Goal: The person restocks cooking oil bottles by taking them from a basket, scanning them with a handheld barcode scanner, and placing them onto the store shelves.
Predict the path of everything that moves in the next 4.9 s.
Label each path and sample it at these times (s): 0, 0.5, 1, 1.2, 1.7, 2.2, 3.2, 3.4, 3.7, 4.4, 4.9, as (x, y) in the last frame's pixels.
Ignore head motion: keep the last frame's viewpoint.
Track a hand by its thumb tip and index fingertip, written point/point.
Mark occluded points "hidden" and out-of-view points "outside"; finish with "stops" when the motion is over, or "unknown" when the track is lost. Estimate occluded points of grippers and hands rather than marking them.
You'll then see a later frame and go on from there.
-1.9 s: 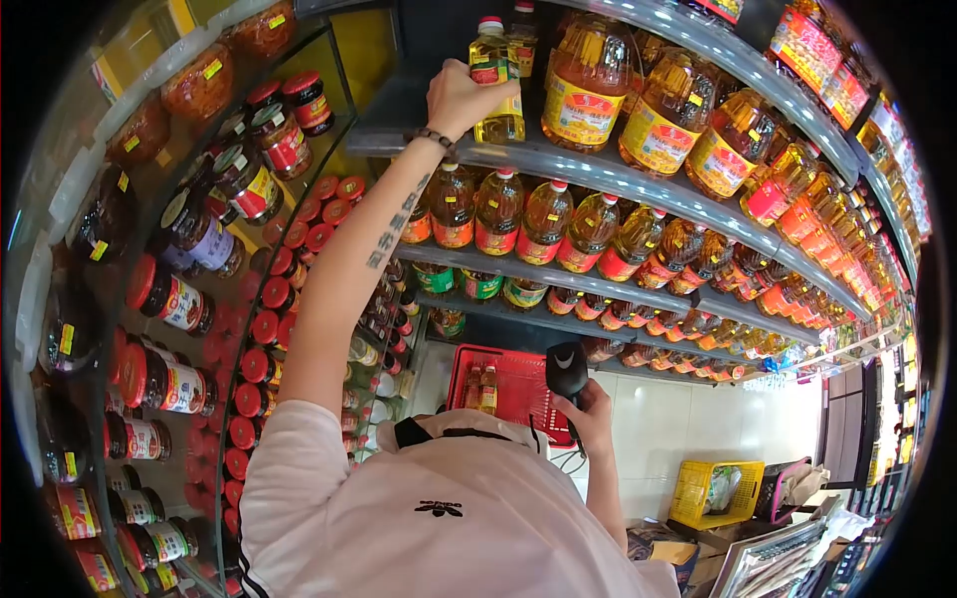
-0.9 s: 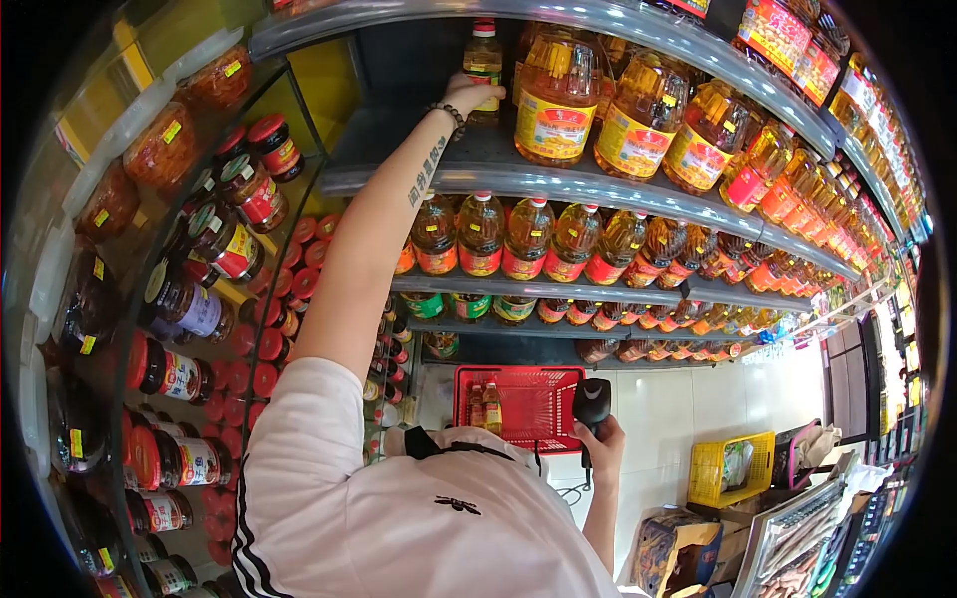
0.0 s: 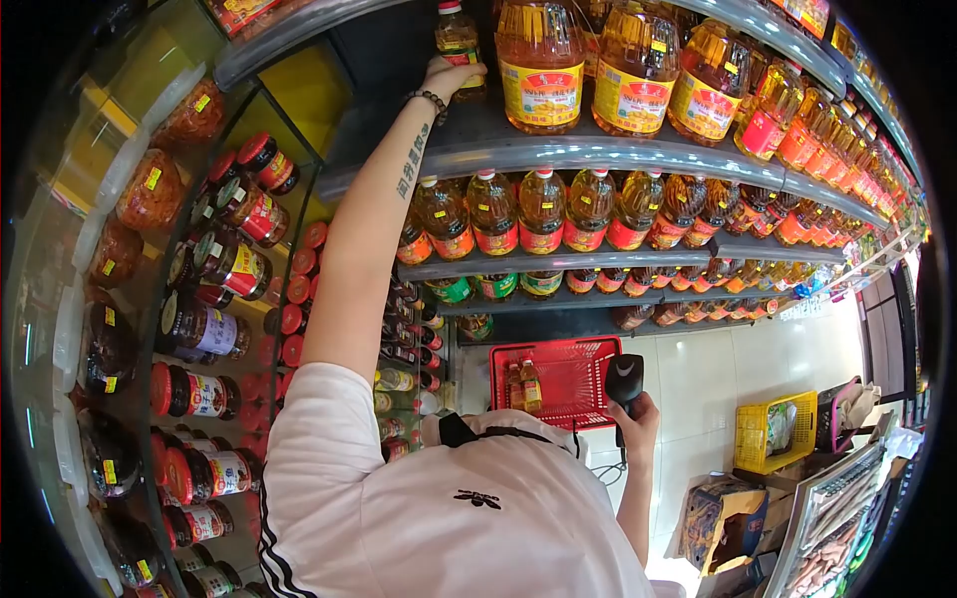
black handheld barcode scanner: (624, 381) (618, 385) (601, 444) (602, 469) (604, 489) (599, 479) (565, 390) (557, 402) (537, 417) (545, 415) (558, 396)
small red-capped oil bottle: (531, 386) (531, 386) (531, 386) (531, 386) (530, 383) (529, 391) (496, 315) (484, 325) (461, 338) (474, 330) (468, 340)
left hand: (486, 68)/(476, 63) (418, 136)/(437, 155) (512, 398)/(503, 403) (519, 406)/(520, 405) (539, 392)/(526, 390) (537, 384)/(526, 381) (517, 333)/(492, 306) (506, 340)/(479, 315) (475, 350)/(454, 328) (461, 346)/(467, 329) (433, 350)/(459, 323)
right hand: (613, 404)/(621, 399) (612, 405)/(618, 402) (597, 459)/(608, 453) (597, 481)/(608, 477) (598, 498)/(606, 498) (593, 490)/(603, 487) (573, 436)/(572, 408) (563, 445)/(565, 413) (547, 463)/(546, 425) (549, 461)/(550, 428) (560, 442)/(556, 418)

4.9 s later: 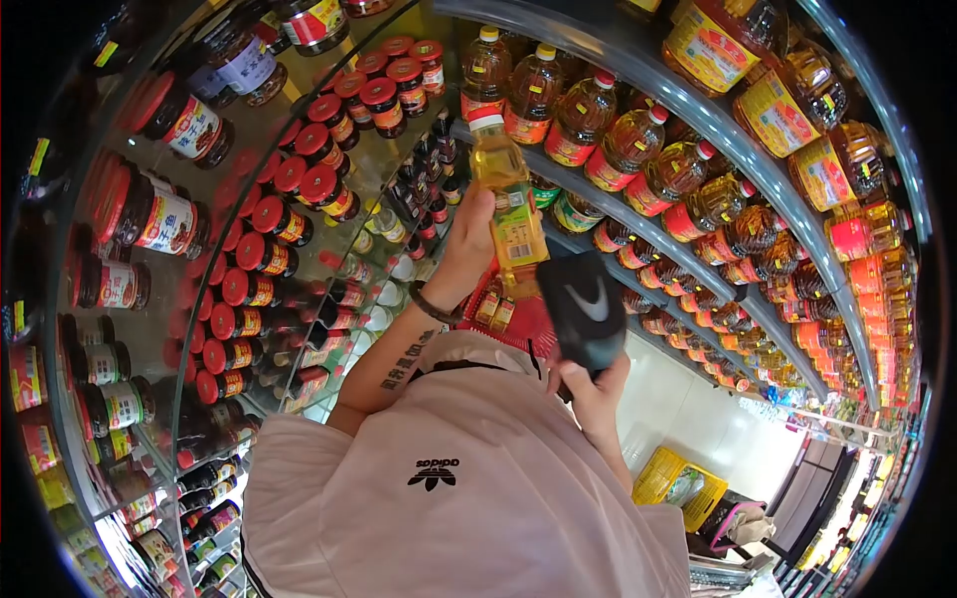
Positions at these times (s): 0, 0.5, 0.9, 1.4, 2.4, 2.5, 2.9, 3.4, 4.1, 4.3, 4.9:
black handheld barcode scanner: (585, 311) (614, 312) (621, 312) (640, 327) (644, 331) (646, 331) (644, 336) (608, 332) (531, 427) (525, 435) (527, 435)
small red-capped oil bottle: (508, 208) (497, 216) (552, 126) outside outside outside outside hidden hidden hidden hidden
left hand: (481, 188)/(515, 183) (447, 177)/(544, 187) (508, 111)/(566, 128) (651, 2)/outside (670, 20)/outside (671, 20)/outside (665, 18)/outside (605, 120)/(596, 121) (493, 316)/(485, 312) (494, 310)/(485, 301) (499, 313)/(487, 300)
right hand: (563, 360)/(565, 334) (597, 353)/(587, 335) (600, 348)/(595, 337) (608, 354)/(613, 345) (613, 354)/(620, 346) (614, 353)/(624, 344) (617, 354)/(624, 349) (588, 347)/(601, 347) (521, 432)/(530, 444) (516, 441)/(525, 451) (516, 440)/(526, 449)

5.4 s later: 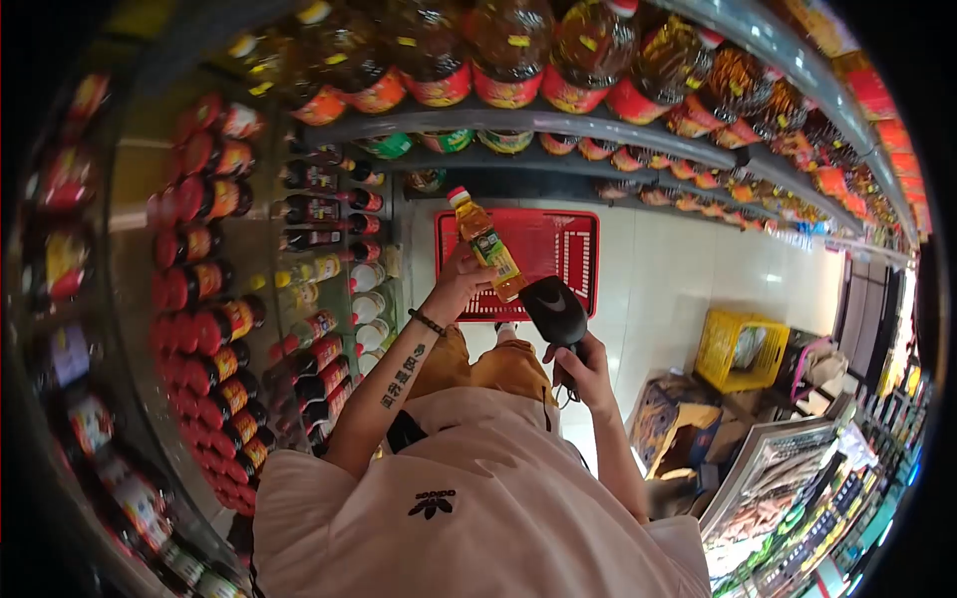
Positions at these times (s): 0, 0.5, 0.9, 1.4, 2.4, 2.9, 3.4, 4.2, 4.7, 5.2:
black handheld barcode scanner: (555, 314) (495, 371) (445, 373) (419, 376) (512, 286) (511, 292) (541, 298) (609, 324) (614, 325) (606, 319)
small red-capped oil bottle: (486, 244) (401, 239) (331, 261) (314, 267) (345, 255) (366, 246) (141, 105) hidden hidden hidden
left hand: (493, 270)/(488, 240) (420, 300)/(387, 227) (363, 333)/(318, 258) (345, 337)/(301, 266) (361, 315)/(321, 246) (377, 303)/(355, 237) (122, 221)/(107, 128) unknown
right hand: (556, 349)/(557, 336) (514, 428)/(511, 406) (471, 427)/(466, 406) (451, 431)/(446, 401) (504, 332)/(512, 312) (501, 335)/(511, 303) (525, 341)/(540, 317) (574, 352)/(590, 341) (578, 346)/(593, 337) (574, 340)/(588, 333)

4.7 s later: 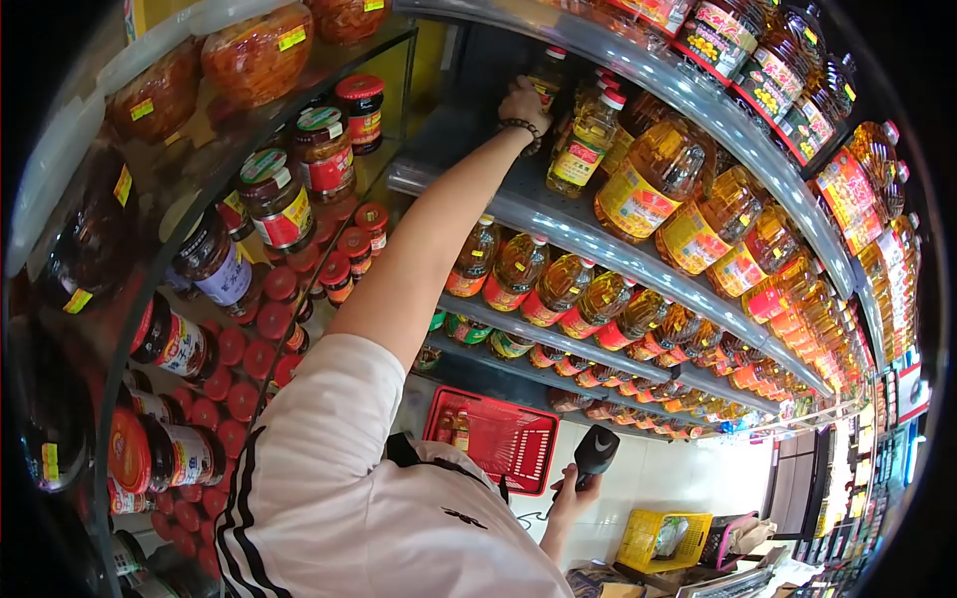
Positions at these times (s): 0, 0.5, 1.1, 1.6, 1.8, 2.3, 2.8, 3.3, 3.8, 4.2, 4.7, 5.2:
black handheld barcode scanner: (595, 453) (590, 451) (584, 460) (559, 463) (547, 469) (528, 509) (532, 532) (539, 501) (585, 447) (565, 452) (552, 457) (551, 464)
small red-capped oil bottle: (543, 87) (540, 86) (539, 87) (603, 154) hidden hidden hidden hidden hidden hidden hidden hidden
small red-capped oil bottle: (461, 432) (461, 432) (461, 432) (461, 432) (461, 432) (461, 432) (461, 430) (475, 440) (509, 402) (485, 384) (470, 387) (470, 393)
left hand: (549, 119)/(522, 85) (555, 117)/(521, 86) (547, 118)/(517, 87) (539, 155)/(493, 132) (527, 370)/(525, 365) (465, 460)/(457, 459) (471, 444)/(457, 430) (483, 452)/(476, 442) (515, 416)/(516, 405) (461, 381)/(505, 380) (432, 375)/(491, 372) (438, 390)/(488, 382)
right hand: (573, 465)/(581, 462) (569, 463)/(576, 461) (563, 472)/(569, 471) (543, 479)/(553, 476) (536, 485)/(547, 478) (521, 518)/(529, 517) (524, 540)/(529, 541) (536, 513)/(543, 509) (595, 473)/(574, 462) (594, 477)/(554, 463) (585, 484)/(539, 462) (585, 488)/(539, 470)

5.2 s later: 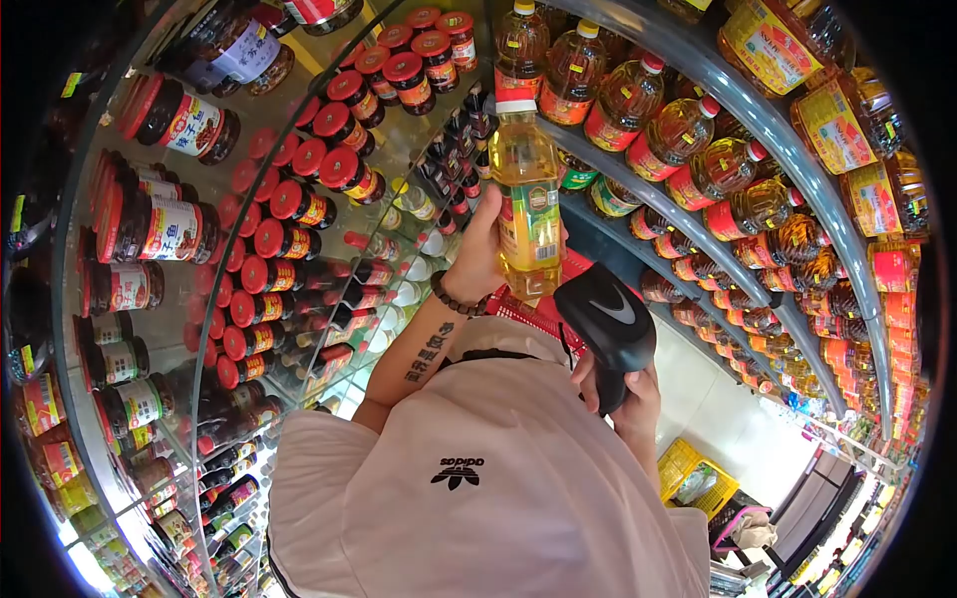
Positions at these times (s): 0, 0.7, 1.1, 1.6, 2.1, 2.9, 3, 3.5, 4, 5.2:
black handheld barcode scanner: (606, 323) (608, 324) (608, 323) (593, 323) (589, 319) (591, 316) (591, 315) (627, 302) stops
small red-capped oil bottle: (526, 199) (505, 189) (488, 198) (490, 198) (495, 199) (503, 200) (503, 200) (511, 194) (512, 192) (526, 190)
left hand: (482, 180)/(553, 190) (513, 216)/(500, 170) (505, 253)/(503, 185) (436, 199)/(520, 171) (446, 193)/(527, 175) (450, 196)/(532, 189) (446, 195)/(531, 187) (512, 228)/(528, 180) (518, 214)/(506, 174) (499, 201)/(513, 175)
right hand: (637, 372)/(590, 328) (637, 371)/(590, 325) (636, 372)/(591, 322) (617, 379)/(581, 324) (614, 373)/(581, 310) (617, 367)/(578, 313) (618, 368)/(575, 324) (657, 335)/(605, 302) stops

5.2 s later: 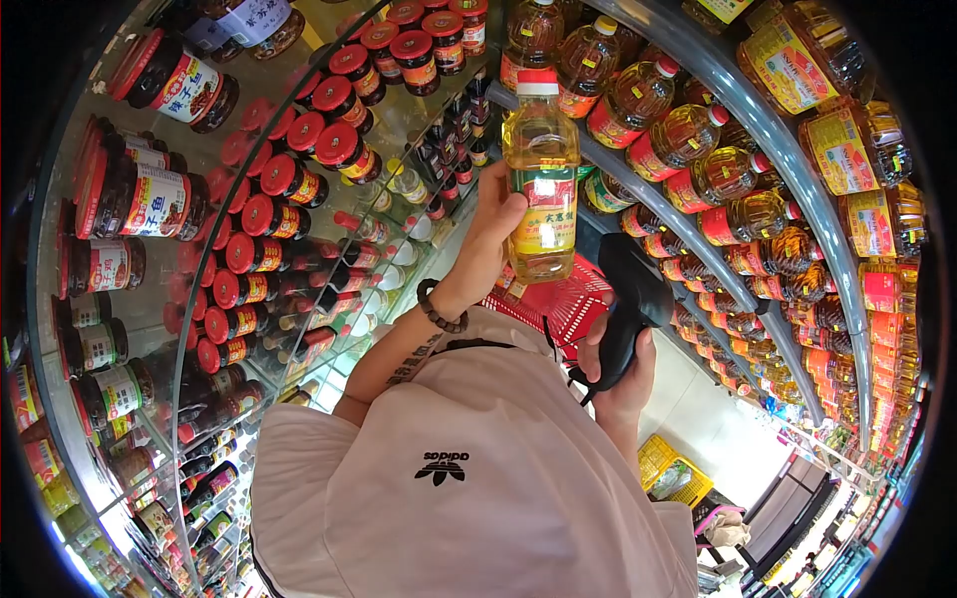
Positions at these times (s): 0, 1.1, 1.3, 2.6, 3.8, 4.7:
black handheld barcode scanner: (631, 299) (628, 299) (628, 300) (621, 305) (660, 314) (682, 348)
small red-capped oil bottle: (540, 181) (540, 182) (539, 183) (533, 188) (634, 45) outside
left hand: (514, 191)/(525, 164) (519, 200)/(524, 169) (519, 199)/(523, 170) (508, 198)/(518, 175) (636, 80)/(647, 47) outside
right hand: (659, 330)/(609, 297) (655, 331)/(606, 298) (655, 331)/(605, 297) (648, 336)/(599, 302) (676, 353)/(639, 312) (684, 387)/(665, 339)

